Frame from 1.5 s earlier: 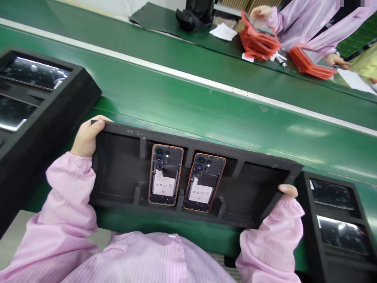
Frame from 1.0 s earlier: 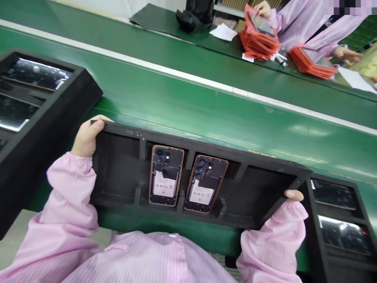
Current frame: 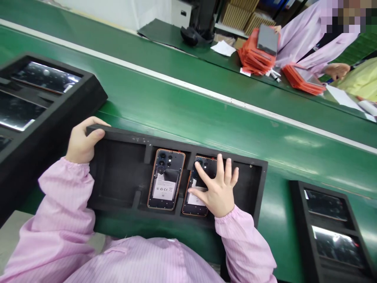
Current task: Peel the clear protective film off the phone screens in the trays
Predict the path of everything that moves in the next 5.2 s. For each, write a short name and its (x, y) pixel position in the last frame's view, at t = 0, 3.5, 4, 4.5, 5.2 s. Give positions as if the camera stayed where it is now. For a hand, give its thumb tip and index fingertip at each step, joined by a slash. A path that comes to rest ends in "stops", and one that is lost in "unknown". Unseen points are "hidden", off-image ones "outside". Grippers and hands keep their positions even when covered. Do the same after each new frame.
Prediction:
black foam tray: (177, 181) (192, 196) (191, 195) (186, 191) (179, 181)
orange-edged smartphone: (199, 186) (201, 198) (200, 197) (197, 192) (197, 184)
left hand: (107, 129)/(108, 128) (113, 129)/(118, 130) (117, 129)/(120, 130) (120, 129)/(123, 131) (128, 134)/(126, 133)

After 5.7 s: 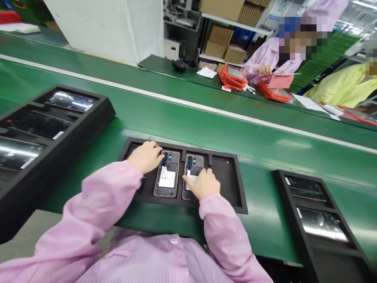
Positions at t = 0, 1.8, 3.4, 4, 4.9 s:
orange-edged smartphone: (167, 174) (174, 185) (170, 179) (167, 177) (170, 174)
orange-edged smartphone: (193, 177) (181, 189) (176, 180) (173, 177) (176, 174)
left hand: (164, 155)/(163, 152) (183, 205)/(193, 167) (178, 210)/(173, 154) (175, 211)/(173, 152) (181, 203)/(174, 151)

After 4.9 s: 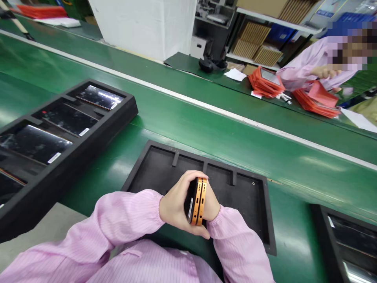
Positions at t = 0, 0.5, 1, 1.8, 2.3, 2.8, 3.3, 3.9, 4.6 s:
orange-edged smartphone: (194, 200) (195, 207) (195, 204) (195, 212) (195, 211) (194, 212) (191, 209) (195, 203) (198, 190)
orange-edged smartphone: (201, 201) (202, 210) (202, 205) (202, 214) (202, 213) (201, 216) (198, 211) (200, 204) (204, 193)
left hand: (210, 251)/(206, 177) (211, 259)/(210, 186) (212, 256)/(209, 181) (209, 264)/(211, 190) (209, 234)/(212, 188) (209, 236)/(210, 190) (208, 229)/(207, 187) (188, 247)/(209, 184) (200, 220)/(198, 172)

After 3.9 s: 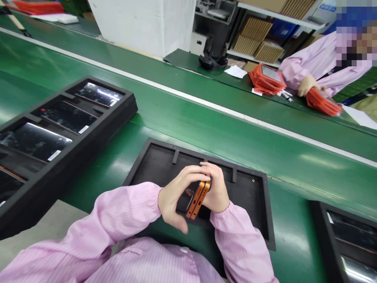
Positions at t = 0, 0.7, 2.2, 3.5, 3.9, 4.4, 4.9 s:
orange-edged smartphone: (195, 199) (199, 187) (191, 186) (192, 189) (192, 192) (192, 191) (197, 187)
orange-edged smartphone: (200, 200) (204, 190) (197, 187) (199, 191) (199, 195) (199, 196) (205, 189)
left hand: (189, 241)/(209, 181) (201, 216)/(198, 170) (192, 181)/(195, 159) (197, 186)/(198, 159) (201, 182)/(199, 155) (198, 178)/(201, 155) (197, 213)/(205, 160)
right hand: (190, 187)/(201, 168) (216, 167)/(228, 152) (200, 173)/(203, 155) (198, 186)/(206, 158) (203, 182)/(207, 162) (202, 181)/(207, 162) (194, 206)/(216, 170)

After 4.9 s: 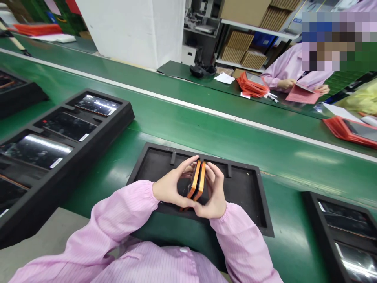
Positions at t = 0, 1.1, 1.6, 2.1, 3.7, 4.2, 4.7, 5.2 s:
orange-edged smartphone: (192, 181) (186, 189) (197, 199) (202, 184) (199, 202) (188, 192) (214, 208) (297, 263)
orange-edged smartphone: (200, 182) (194, 191) (205, 195) (212, 184) (210, 205) (193, 203) (211, 213) (284, 256)
left hand: (194, 205)/(199, 157) (190, 214)/(198, 169) (200, 222)/(207, 222) (186, 192)/(202, 164) (199, 224)/(213, 223) (170, 213)/(181, 225) (205, 266)/(210, 269) (319, 280)/outside
right hand: (190, 199)/(208, 164) (203, 195)/(203, 160) (204, 175)/(199, 164) (206, 168)/(206, 156) unknown

